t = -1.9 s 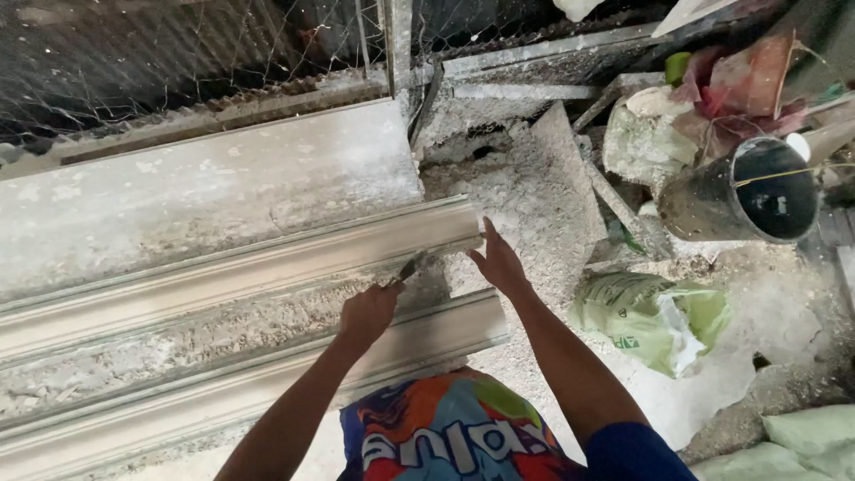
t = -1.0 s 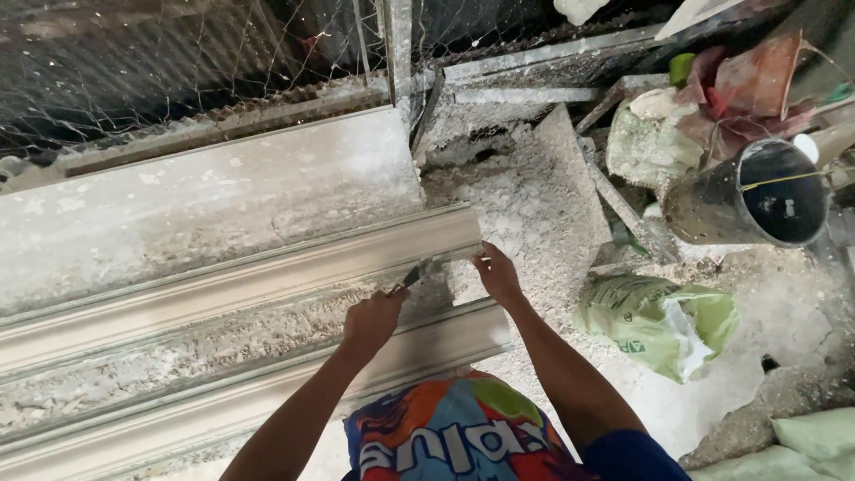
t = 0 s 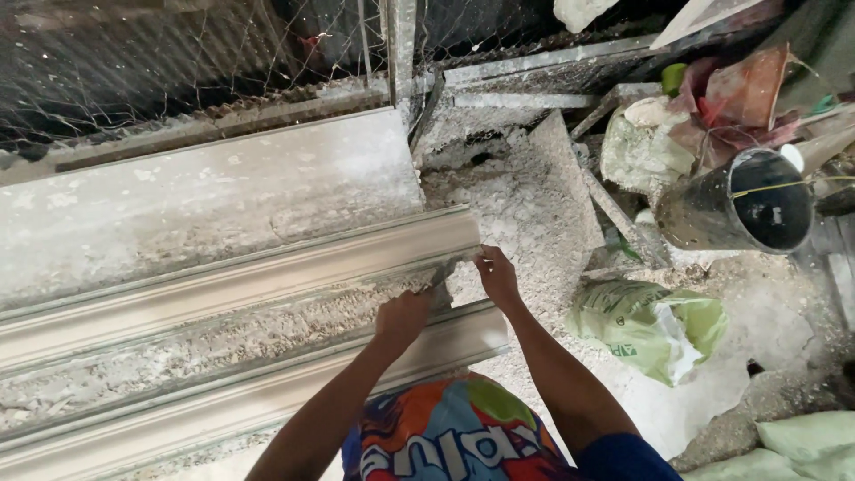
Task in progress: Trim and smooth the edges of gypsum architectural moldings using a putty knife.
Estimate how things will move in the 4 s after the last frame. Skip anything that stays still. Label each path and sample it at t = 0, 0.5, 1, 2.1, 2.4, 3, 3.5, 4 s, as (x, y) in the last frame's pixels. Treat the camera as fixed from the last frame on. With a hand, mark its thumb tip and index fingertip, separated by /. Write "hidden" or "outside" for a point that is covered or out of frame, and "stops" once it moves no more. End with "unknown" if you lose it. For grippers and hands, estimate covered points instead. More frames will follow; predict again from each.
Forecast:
putty knife with purple handle: (436, 279) (417, 279) (429, 277) (416, 285) (439, 280) (464, 270) (422, 285) (440, 279)
left hand: (420, 304)/(421, 305) (403, 300)/(405, 303) (420, 307)/(425, 293) (404, 305)/(403, 311) (429, 304)/(433, 302) (449, 298)/(458, 295) (414, 303)/(411, 305) (431, 292)/(434, 293)
right hand: (474, 257)/(481, 246) (474, 257)/(479, 250) (468, 256)/(472, 250) (485, 264)/(478, 260) (485, 262)/(476, 253) (487, 266)/(477, 253) (482, 269)/(480, 275) (492, 277)/(489, 272)

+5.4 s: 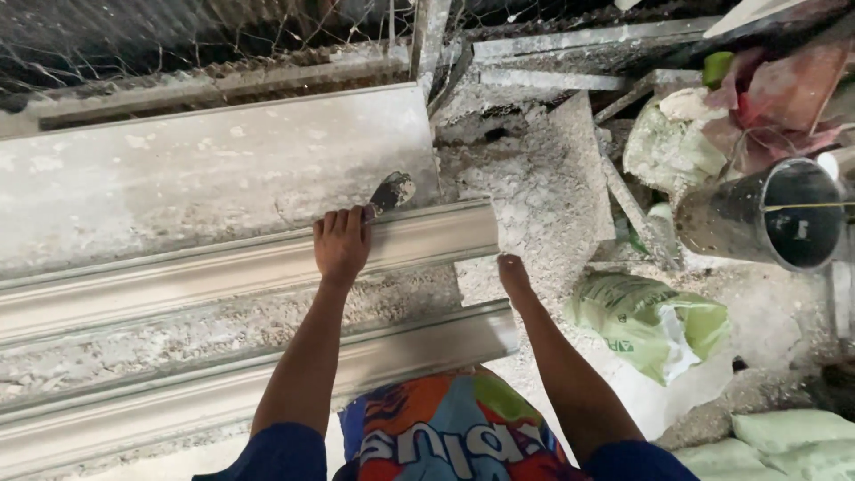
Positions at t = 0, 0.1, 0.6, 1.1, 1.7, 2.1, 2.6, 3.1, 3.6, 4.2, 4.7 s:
putty knife with purple handle: (375, 204) (377, 206) (379, 200) (380, 200) (434, 246) (461, 243) (470, 269) (366, 343) (220, 425) outside outside
left hand: (367, 221)/(359, 207) (365, 224)/(358, 211) (366, 221)/(360, 208) (368, 218)/(362, 205) (401, 271)/(415, 247) (445, 262)/(446, 266) (446, 280)/(445, 271) (370, 369)/(362, 357) (233, 453)/(232, 436) outside outside
right hand: (490, 275)/(499, 256) (476, 278)/(476, 277) (451, 279)/(457, 270) (462, 270)/(463, 271) (482, 270)/(486, 274) (508, 268)/(501, 261) (517, 262)/(514, 255) (434, 287)/(432, 279) (273, 363)/(272, 354) outside outside

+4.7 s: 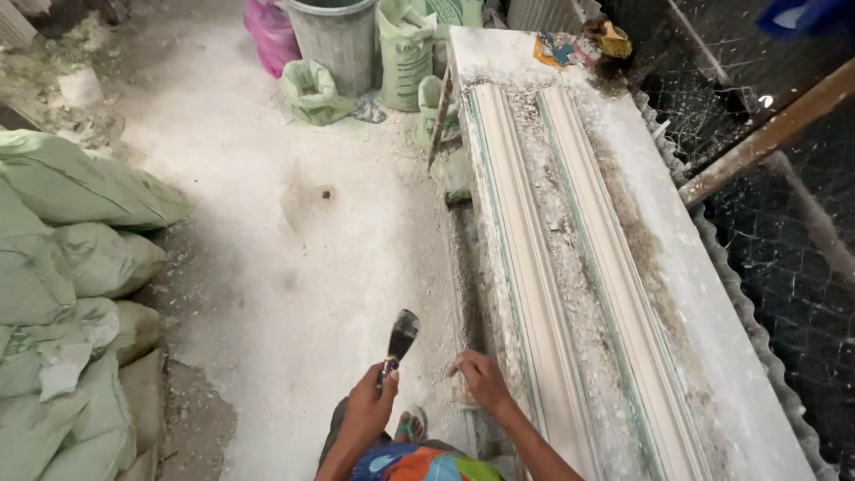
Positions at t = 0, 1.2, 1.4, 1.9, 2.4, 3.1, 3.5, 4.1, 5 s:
putty knife with purple handle: (395, 350) (473, 173) (490, 153) (524, 175) (551, 136) (559, 138) (558, 138) (556, 136) (556, 126)
left hand: (392, 382)/(392, 375) (467, 167)/(463, 180) (483, 152)/(476, 161) (521, 149)/(517, 163) (540, 115)/(557, 109) (546, 133)/(551, 133) (544, 128)/(549, 129) (543, 127)/(547, 129) (547, 105)/(551, 103)
right hand: (460, 364)/(451, 381) (465, 197)/(459, 199) (468, 166)/(481, 170) (512, 174)/(527, 175) (545, 137)/(552, 142) (563, 139)/(560, 144) (561, 138)/(559, 141) (558, 137)/(557, 137) (552, 124)/(555, 130)

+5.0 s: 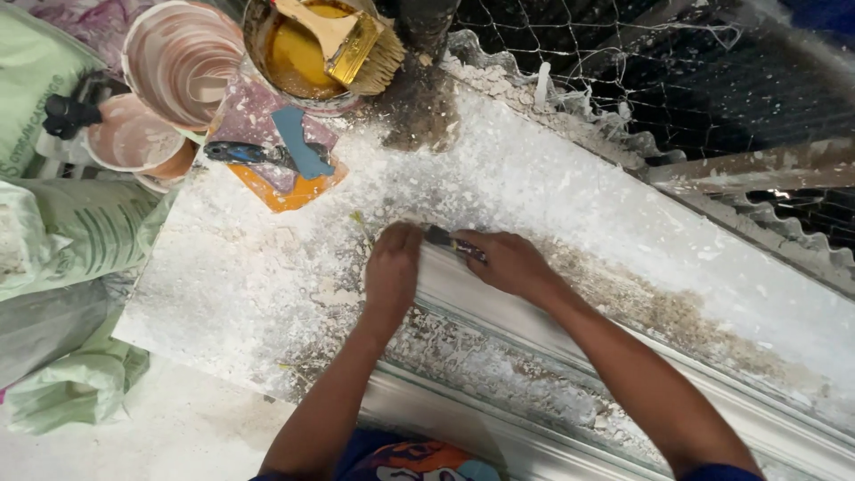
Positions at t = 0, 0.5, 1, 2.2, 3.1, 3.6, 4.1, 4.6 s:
putty knife with purple handle: (454, 243) (424, 263) (417, 358) (416, 242) (441, 239) (460, 243) (503, 259) (500, 262)
left hand: (412, 248)/(405, 228) (423, 273)/(448, 290) (417, 378)/(422, 369) (415, 255)/(411, 244) (424, 239)/(434, 234) (447, 245)/(454, 236) (488, 259)/(495, 252) (490, 259)/(497, 259)
right hand: (457, 265)/(458, 246) (437, 301)/(430, 302) (502, 427)/(510, 407) (529, 327)/(553, 303) (531, 316)/(549, 292) (587, 333)/(609, 312) stops

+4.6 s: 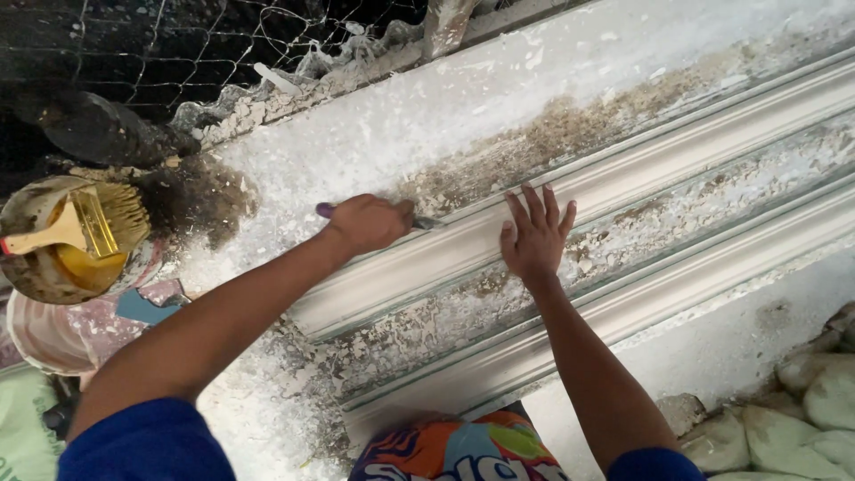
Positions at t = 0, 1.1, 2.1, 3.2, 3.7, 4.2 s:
putty knife with purple handle: (406, 219) (445, 201) (515, 176) (540, 167) (536, 162) (589, 139)
left hand: (394, 225)/(404, 218) (452, 207)/(451, 197) (514, 190)/(507, 179) (551, 176)/(540, 162) (542, 175)/(531, 162) (600, 148)/(586, 139)
right hand: (507, 220)/(506, 190) (641, 153)/(639, 126) (640, 150)/(634, 136) (646, 151)/(639, 135) (682, 142)/(678, 117) (689, 138)/(688, 110)

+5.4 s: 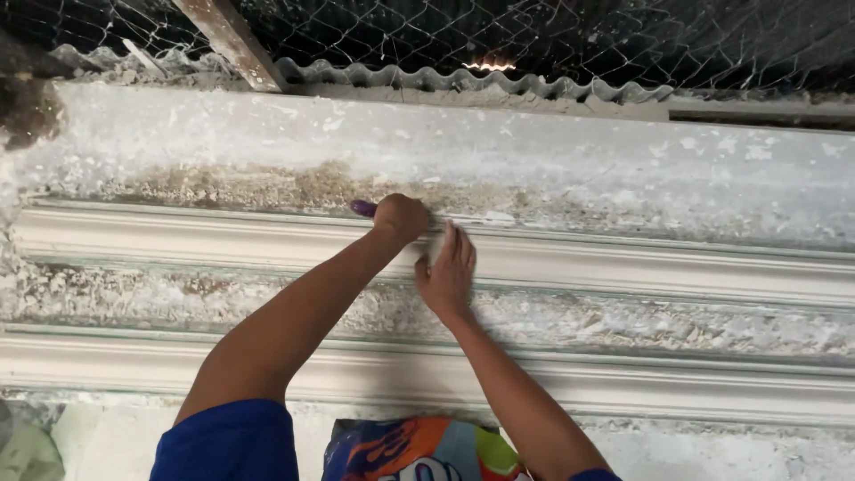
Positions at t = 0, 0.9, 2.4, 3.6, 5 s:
putty knife with purple handle: (398, 215) (400, 219) (434, 208) (452, 209) (404, 249)
left hand: (403, 214)/(401, 219) (386, 214)/(398, 208) (432, 214)/(439, 212) (453, 213)/(457, 209) (413, 247)/(420, 226)
right hand: (426, 253)/(445, 216) (503, 242)/(502, 220) (504, 241)/(505, 216) (565, 245)/(575, 219) (558, 246)/(559, 227)

